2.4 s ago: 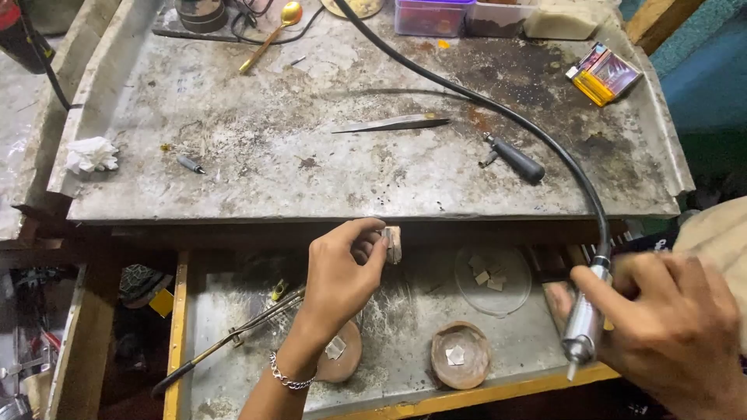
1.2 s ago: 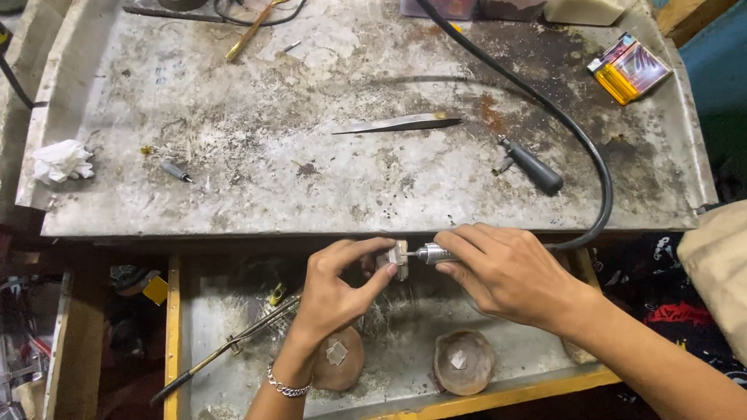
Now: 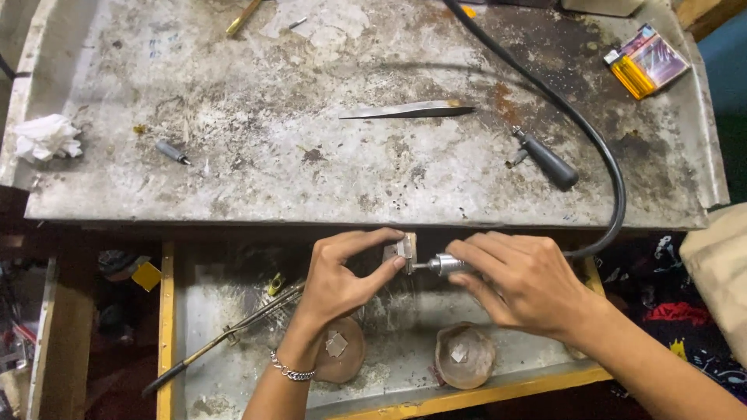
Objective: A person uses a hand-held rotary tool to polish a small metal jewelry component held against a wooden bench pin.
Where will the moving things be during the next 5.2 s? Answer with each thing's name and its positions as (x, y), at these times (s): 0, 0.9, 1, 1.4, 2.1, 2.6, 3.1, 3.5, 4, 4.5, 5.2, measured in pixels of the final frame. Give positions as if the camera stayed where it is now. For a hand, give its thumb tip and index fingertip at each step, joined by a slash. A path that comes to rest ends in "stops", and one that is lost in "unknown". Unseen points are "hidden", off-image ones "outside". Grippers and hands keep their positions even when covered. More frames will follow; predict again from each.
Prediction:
silver rotary tool handpiece: (476, 262) (498, 256) (487, 255) (498, 266) (516, 264) (493, 256) (492, 253) (486, 253) stops
small square metal plate: (403, 251) (402, 290) (417, 294) (478, 309) (430, 281) (401, 265) (408, 267) stops
left hand: (404, 258)/(406, 233) (410, 303)/(407, 278) (441, 330)/(435, 312) (486, 318)/(476, 255) (463, 325)/(444, 267) (399, 263)/(398, 259) (405, 262)/(407, 263) stops
right hand: (455, 275)/(443, 250) (473, 269)/(479, 233) (480, 267)/(484, 237) (495, 280)/(511, 251) (503, 262)/(469, 252) (461, 255)/(453, 246) (464, 250)/(451, 248) (458, 251)/(446, 248) stops

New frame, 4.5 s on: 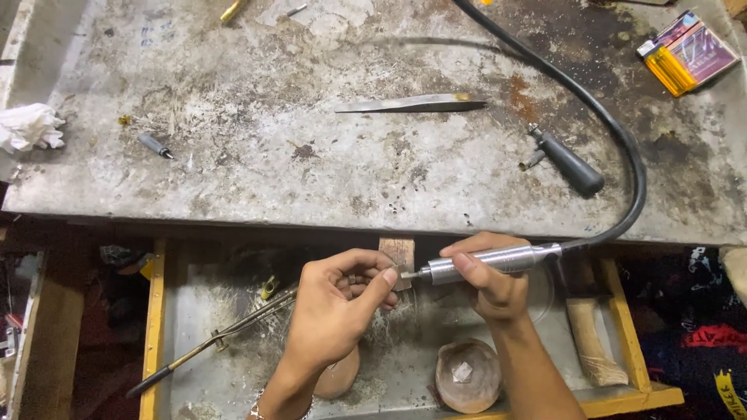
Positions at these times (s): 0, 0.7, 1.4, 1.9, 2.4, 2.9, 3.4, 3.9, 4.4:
silver rotary tool handpiece: (488, 262) (488, 262) (489, 265) (489, 265) (518, 277) (518, 276) (516, 272) (508, 270) (502, 265)
small square metal plate: (400, 278) (400, 279) (400, 278) (399, 277) (391, 273) (382, 268) (388, 265) (399, 275) (404, 272)
left hand: (397, 272)/(399, 273) (396, 271)/(397, 270) (395, 271)/(398, 270) (395, 270)/(396, 271) (387, 271)/(392, 256) (381, 271)/(382, 260) (382, 272)/(385, 263) (396, 276)/(400, 268) (400, 269)/(403, 269)
right hand: (456, 260)/(442, 254) (455, 258)/(442, 250) (456, 265)/(444, 256) (457, 265)/(445, 257) (517, 299)/(484, 257) (480, 290)/(479, 258) (480, 285)/(476, 251) (476, 275)/(468, 254) (464, 262)/(460, 256)

